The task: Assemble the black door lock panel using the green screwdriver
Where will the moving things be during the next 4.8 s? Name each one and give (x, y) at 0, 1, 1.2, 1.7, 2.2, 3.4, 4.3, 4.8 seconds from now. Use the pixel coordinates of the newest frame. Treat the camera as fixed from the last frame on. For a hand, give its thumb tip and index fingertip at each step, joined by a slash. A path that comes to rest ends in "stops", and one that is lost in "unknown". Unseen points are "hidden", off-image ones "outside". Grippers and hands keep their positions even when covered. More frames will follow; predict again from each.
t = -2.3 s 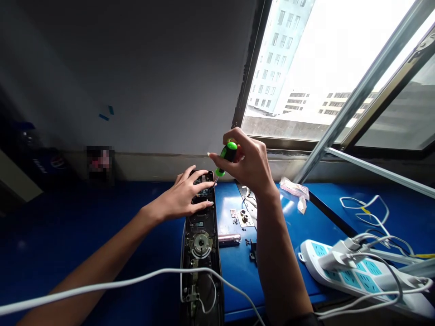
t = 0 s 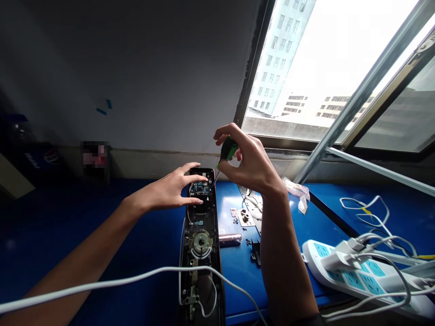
green and black screwdriver: (226, 154) (244, 146) (260, 152) (270, 171) (234, 136) (193, 152) (195, 155) (197, 155)
left hand: (203, 203)/(208, 181) (215, 192)/(215, 192) (223, 191)/(226, 191) (241, 209)/(241, 207) (195, 179)/(198, 175) (184, 187)/(190, 187) (194, 184)/(194, 180) (193, 184)/(194, 181)
right hand: (222, 161)/(214, 141) (243, 148)/(235, 130) (256, 155)/(249, 140) (266, 173)/(260, 164) (227, 140)/(232, 112) (178, 159)/(181, 141) (190, 161)/(179, 138) (194, 161)/(178, 142)

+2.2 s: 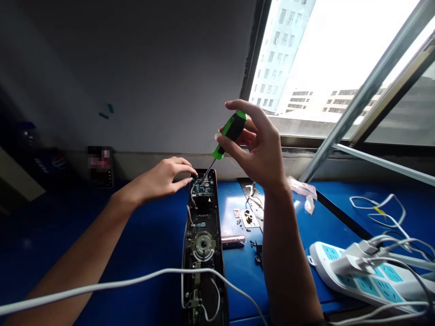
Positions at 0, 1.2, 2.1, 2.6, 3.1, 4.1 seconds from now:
green and black screwdriver: (228, 136) (187, 154) (190, 157) stops
left hand: (193, 180)/(196, 177) (182, 189)/(188, 189) (192, 185)/(193, 181) stops
right hand: (221, 140)/(225, 112) (172, 162)/(175, 143) (185, 163)/(172, 141) (189, 163)/(171, 144) stops

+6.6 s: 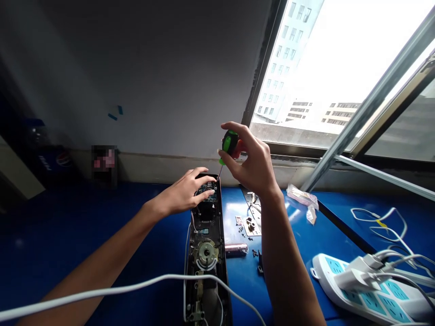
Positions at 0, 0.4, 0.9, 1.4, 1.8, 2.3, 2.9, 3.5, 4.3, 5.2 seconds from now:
green and black screwdriver: (228, 148) (227, 148) (229, 151) (234, 151) (233, 152) (233, 151) (234, 150) (235, 149) (268, 175) (277, 186)
left hand: (214, 191)/(217, 181) (216, 194)/(217, 181) (218, 195)/(217, 181) (217, 195)/(218, 181) (217, 195)/(217, 181) (219, 195)/(218, 182) (218, 195)/(217, 181) (217, 194)/(217, 182) (242, 212)/(240, 213) (234, 217)/(236, 225)
right hand: (227, 152)/(221, 128) (225, 153)/(221, 130) (221, 154)/(219, 137) (228, 156)/(225, 133) (226, 155)/(221, 138) (229, 156)/(224, 135) (230, 156)/(226, 133) (233, 156)/(226, 133) (265, 178)/(254, 159) (275, 191)/(266, 176)

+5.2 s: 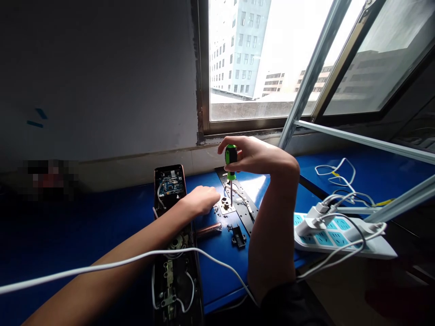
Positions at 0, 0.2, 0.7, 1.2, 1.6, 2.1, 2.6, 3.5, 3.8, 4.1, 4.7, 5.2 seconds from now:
green and black screwdriver: (231, 164) (231, 164) (231, 164) (229, 163) (195, 150) (136, 141) (139, 141) (140, 141) (141, 141) (149, 140) (143, 145) (147, 145)
left hand: (205, 203)/(209, 209) (206, 206)/(209, 212) (210, 204)/(223, 209) (212, 201)/(219, 206) (167, 184)/(175, 177) (145, 185)/(158, 175) (151, 182)/(157, 165) (159, 191)/(166, 169) stops
right hand: (229, 169)/(220, 157) (228, 170)/(219, 157) (230, 170)/(220, 157) (227, 170)/(218, 157) (190, 159)/(180, 127) (126, 144)/(123, 113) (128, 146)/(129, 118) (137, 150)/(118, 121) (136, 151)/(122, 124) (141, 148)/(138, 130) (140, 153)/(120, 128) (143, 149)/(122, 128)

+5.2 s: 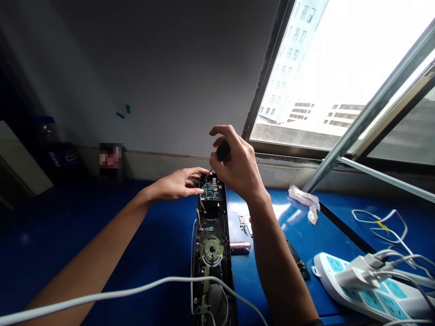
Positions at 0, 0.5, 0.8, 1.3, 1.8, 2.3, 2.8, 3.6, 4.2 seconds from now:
green and black screwdriver: (222, 153) (219, 152) (221, 152) (221, 151) (244, 141) (270, 180) (280, 189) (283, 189) (256, 185)
left hand: (206, 193)/(212, 174) (206, 192)/(212, 174) (206, 193)/(211, 174) (205, 193)/(211, 173) (213, 184)/(210, 184) (235, 207)/(238, 212) (241, 217)/(246, 223) (248, 216)/(250, 219) (226, 194)/(226, 190)
right hand: (216, 155)/(209, 136) (211, 156)/(209, 137) (214, 155)/(211, 135) (218, 154)/(211, 133) (240, 145)/(240, 120) (268, 186)/(254, 165) (281, 197)/(265, 176) (283, 196)/(268, 177) (252, 188)/(247, 175)

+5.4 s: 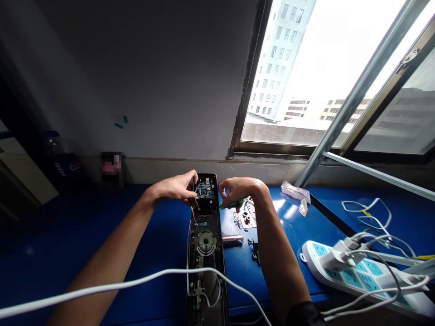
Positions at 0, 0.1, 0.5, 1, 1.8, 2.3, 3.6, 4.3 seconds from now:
green and black screwdriver: (230, 204) (229, 204) (231, 205) (231, 204) (235, 212) (227, 230) (222, 230) (222, 230)
black door lock panel: (205, 248) (206, 249) (200, 242) (199, 228) (198, 227) stops
left hand: (198, 199)/(195, 185) (198, 199)/(195, 185) (196, 192)/(192, 180) (192, 177)/(188, 174) (199, 212)/(197, 196) (199, 207)/(197, 195) (198, 194)/(196, 194) (199, 210)/(207, 193)
right hand: (224, 209)/(225, 202) (225, 209)/(225, 201) (225, 209)/(224, 201) (226, 207)/(222, 200) (226, 213)/(223, 208) (220, 227)/(218, 218) (221, 194)/(217, 185) (221, 204)/(213, 188)

